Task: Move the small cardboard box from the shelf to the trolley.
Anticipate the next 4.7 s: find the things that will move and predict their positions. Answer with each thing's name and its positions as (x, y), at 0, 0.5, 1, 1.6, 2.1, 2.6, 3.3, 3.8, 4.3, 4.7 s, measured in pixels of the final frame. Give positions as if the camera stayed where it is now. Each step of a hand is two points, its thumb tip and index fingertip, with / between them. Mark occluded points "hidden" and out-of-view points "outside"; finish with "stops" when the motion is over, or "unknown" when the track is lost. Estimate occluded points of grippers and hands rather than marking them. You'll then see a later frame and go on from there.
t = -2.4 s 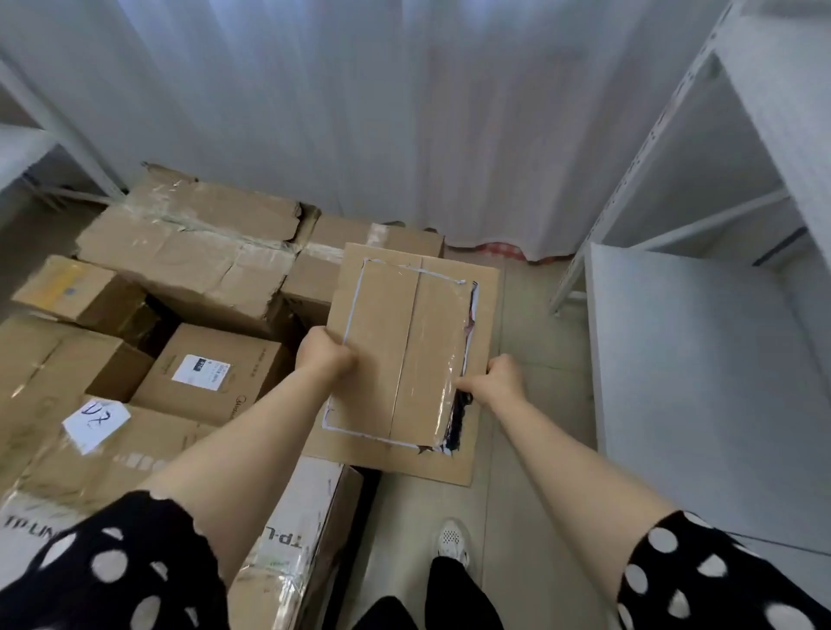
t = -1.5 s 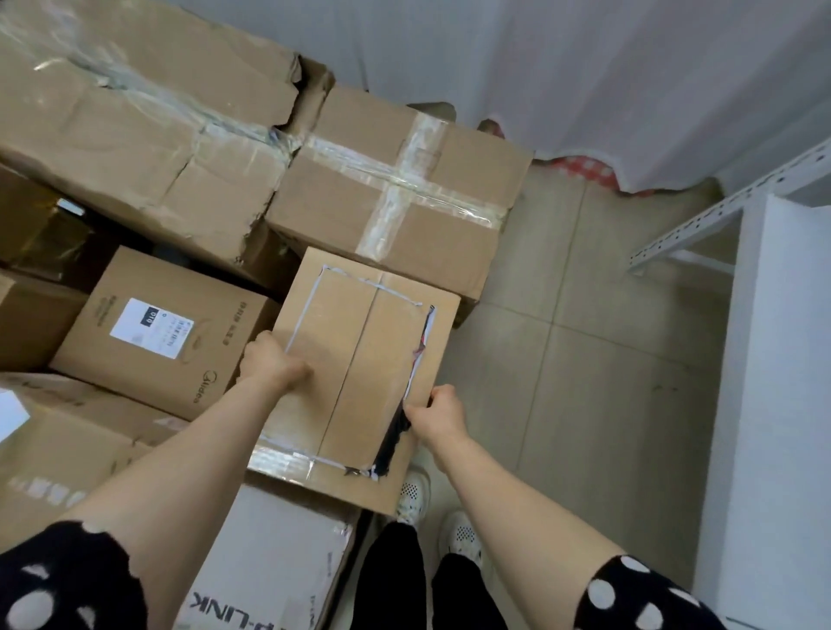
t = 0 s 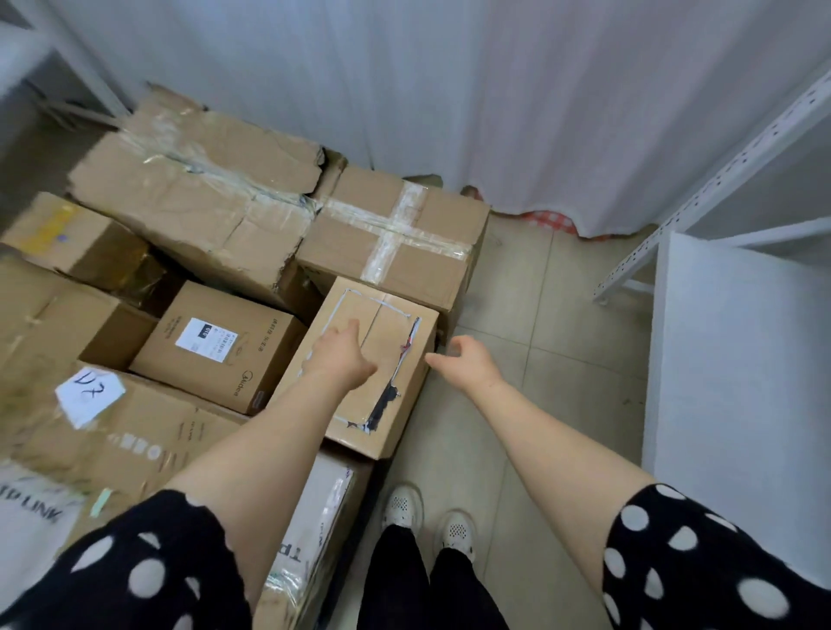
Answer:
left hand: (372, 363)/(351, 323) (438, 542)/(463, 437) outside unknown
right hand: (429, 354)/(448, 346) (493, 553)/(559, 485) outside unknown

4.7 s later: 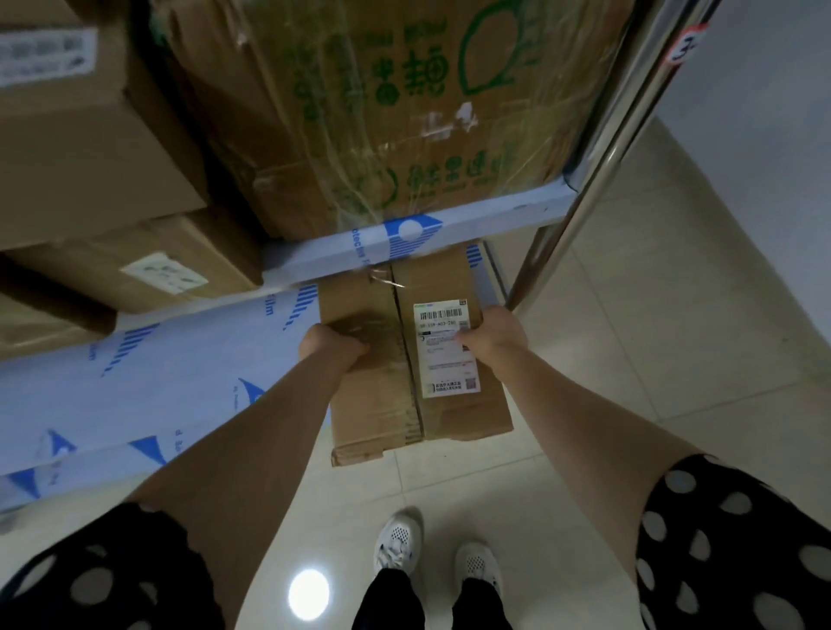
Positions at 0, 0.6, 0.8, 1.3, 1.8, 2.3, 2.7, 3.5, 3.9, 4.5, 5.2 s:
medium taped cardboard box with shipping label: (409, 353) (217, 523) outside outside outside outside outside hidden hidden outside outside
left hand: (364, 347)/(330, 343) (60, 607)/(42, 612) outside unknown
right hand: (458, 334)/(466, 332) (234, 508)/(259, 482) outside outside unknown

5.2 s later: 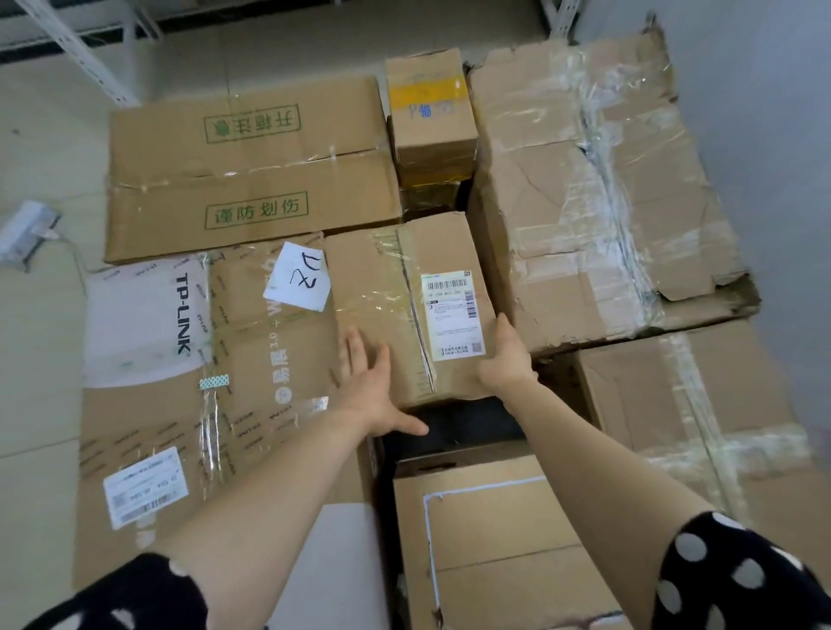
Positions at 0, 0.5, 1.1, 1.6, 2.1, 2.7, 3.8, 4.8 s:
medium taped cardboard box with shipping label: (410, 309) (405, 286) (411, 295) (413, 312) stops
left hand: (424, 429)/(380, 335) (371, 382)/(389, 317) (414, 420)/(422, 324) outside unknown
right hand: (467, 356)/(502, 315) (481, 348)/(507, 319) (532, 401)/(562, 369) outside unknown

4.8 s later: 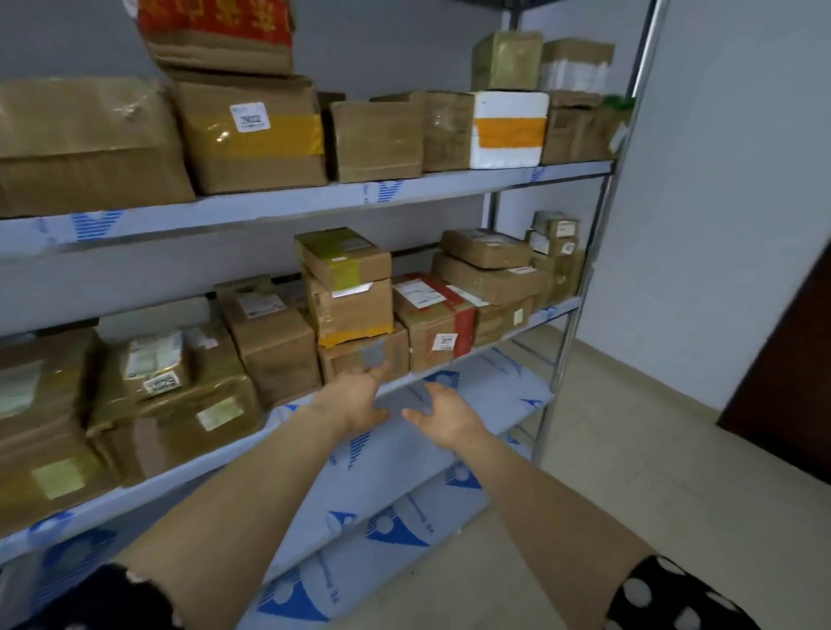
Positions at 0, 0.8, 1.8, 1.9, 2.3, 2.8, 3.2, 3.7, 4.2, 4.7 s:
small glossy taped box with narrow label: (556, 225) (556, 225) (558, 221) (559, 217) (548, 220) (513, 325) outside hidden hidden hidden
left hand: (389, 410)/(388, 356) (593, 259)/(575, 242) (564, 209)/(554, 216) (566, 206)/(558, 212) (568, 224)/(551, 225) (560, 340)/(560, 342) outside unknown
right hand: (402, 406)/(425, 382) (632, 263)/(626, 265) (580, 212)/(569, 215) (583, 209)/(571, 207) (581, 215)/(568, 212) (548, 316)/(525, 316) outside unknown

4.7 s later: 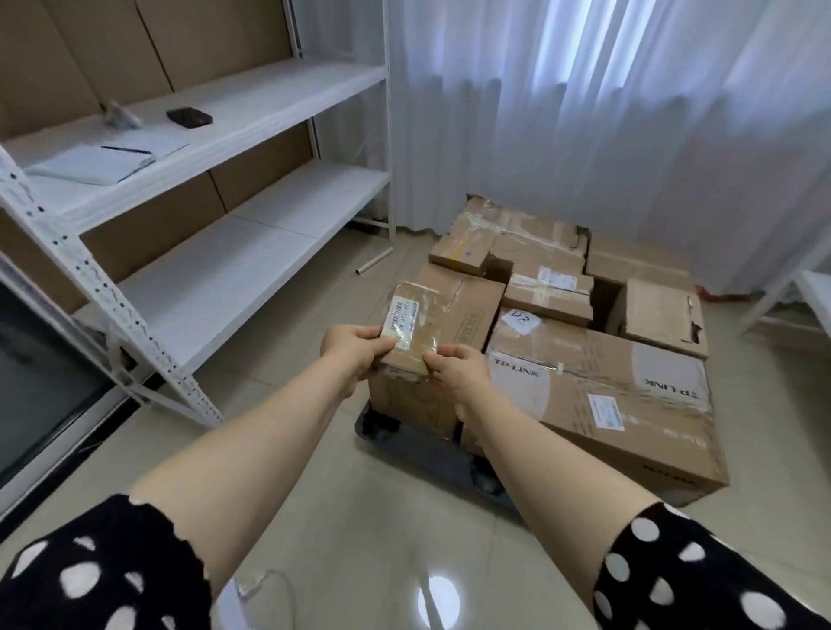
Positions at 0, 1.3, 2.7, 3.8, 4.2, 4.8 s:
small glossy taped box with narrow label: (415, 331) (378, 169) (498, 239) hidden hidden (490, 227)
left hand: (397, 341)/(388, 331) (373, 179)/(377, 181) (473, 238)/(484, 249) (501, 248)/(506, 258) (504, 258)/(507, 266) (496, 217)/(505, 228)
right hand: (424, 354)/(429, 352) (380, 182)/(388, 176) (496, 250)/(503, 253) (490, 283)/(494, 284) (491, 290)/(492, 293) (503, 240)/(504, 245)

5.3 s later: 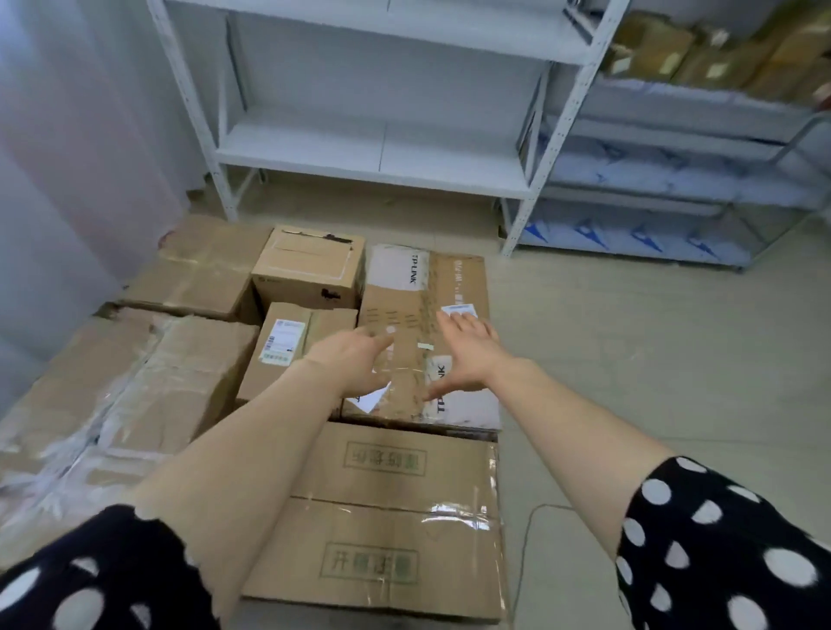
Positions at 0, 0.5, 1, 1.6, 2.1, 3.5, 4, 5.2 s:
left hand: (390, 373)/(394, 331) (721, 364)/(721, 317) outside outside outside outside outside outside
right hand: (418, 396)/(441, 305) (728, 394)/(765, 304) outside outside outside outside outside outside

